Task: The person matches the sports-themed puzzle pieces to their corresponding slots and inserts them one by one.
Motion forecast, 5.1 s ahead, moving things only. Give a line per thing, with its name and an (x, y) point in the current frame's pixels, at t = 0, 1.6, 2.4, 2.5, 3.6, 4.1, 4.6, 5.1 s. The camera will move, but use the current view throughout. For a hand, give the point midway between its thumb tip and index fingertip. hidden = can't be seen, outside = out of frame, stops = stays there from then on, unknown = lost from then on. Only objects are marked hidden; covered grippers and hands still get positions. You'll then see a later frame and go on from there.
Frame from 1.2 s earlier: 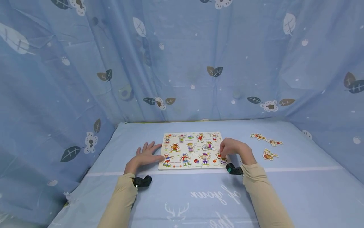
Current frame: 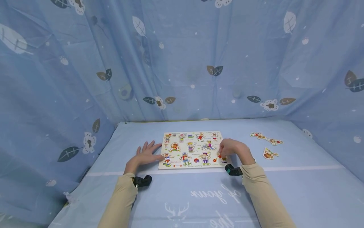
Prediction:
running child puzzle piece: (270, 154) (270, 154) (267, 153) (267, 152) (263, 150) (257, 144) (247, 142) (240, 140)
right hand: (221, 156) (262, 147) (266, 152) (267, 152) (264, 150) (258, 145) (245, 142) (238, 140)

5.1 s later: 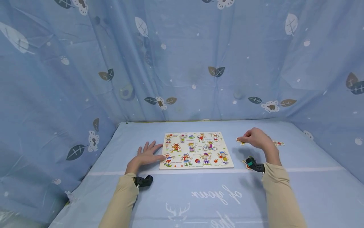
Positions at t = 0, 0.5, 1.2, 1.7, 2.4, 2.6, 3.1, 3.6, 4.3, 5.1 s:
running child puzzle piece: (242, 141) (230, 141) (215, 142) (201, 142) (175, 147) stops
right hand: (240, 141) (230, 141) (216, 142) (199, 144) (175, 145) (174, 148) (173, 149) (173, 148) (173, 147) (224, 151)

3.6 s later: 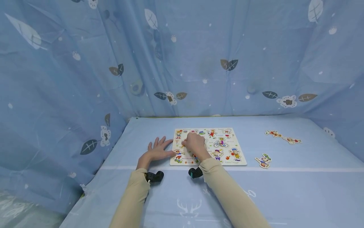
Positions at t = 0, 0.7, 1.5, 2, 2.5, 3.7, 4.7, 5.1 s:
skateboarder puzzle piece: (263, 161) (263, 161) (263, 161) (263, 161) (263, 162) (259, 159) (254, 156) (243, 155)
right hand: (184, 144) (184, 143) (236, 148) (248, 157) (264, 161) (259, 160) (250, 157) (241, 153)

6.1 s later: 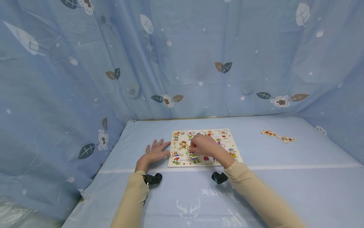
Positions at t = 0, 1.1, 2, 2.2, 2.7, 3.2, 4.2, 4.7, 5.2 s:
skateboarder puzzle piece: (193, 155) (176, 159) stops
right hand: (190, 152) (174, 158) (174, 158) (174, 158) (181, 143) (215, 128) (270, 134) stops

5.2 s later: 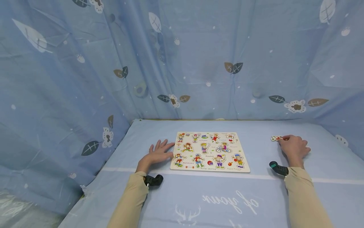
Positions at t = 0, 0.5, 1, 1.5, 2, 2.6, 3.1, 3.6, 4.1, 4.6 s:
red-shirted athlete puzzle piece: (278, 139) (279, 138) (272, 134) (247, 121) (227, 120) (214, 134) (214, 137) stops
right hand: (283, 141) (284, 139) (275, 134) (248, 120) (226, 119) (214, 132) (213, 138) (213, 139) (214, 136) (241, 120)

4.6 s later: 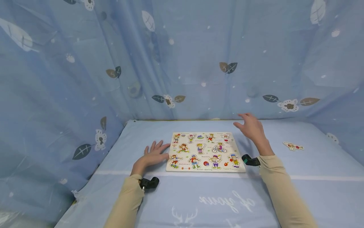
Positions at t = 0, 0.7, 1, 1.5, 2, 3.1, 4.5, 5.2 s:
slim child athlete puzzle piece: (294, 146) (294, 146) (294, 146) (290, 146) (290, 145) (289, 140) (231, 133) (226, 137)
right hand: (236, 119) (282, 123) (297, 132) (294, 147) (294, 147) (292, 142) (231, 132) (225, 138)

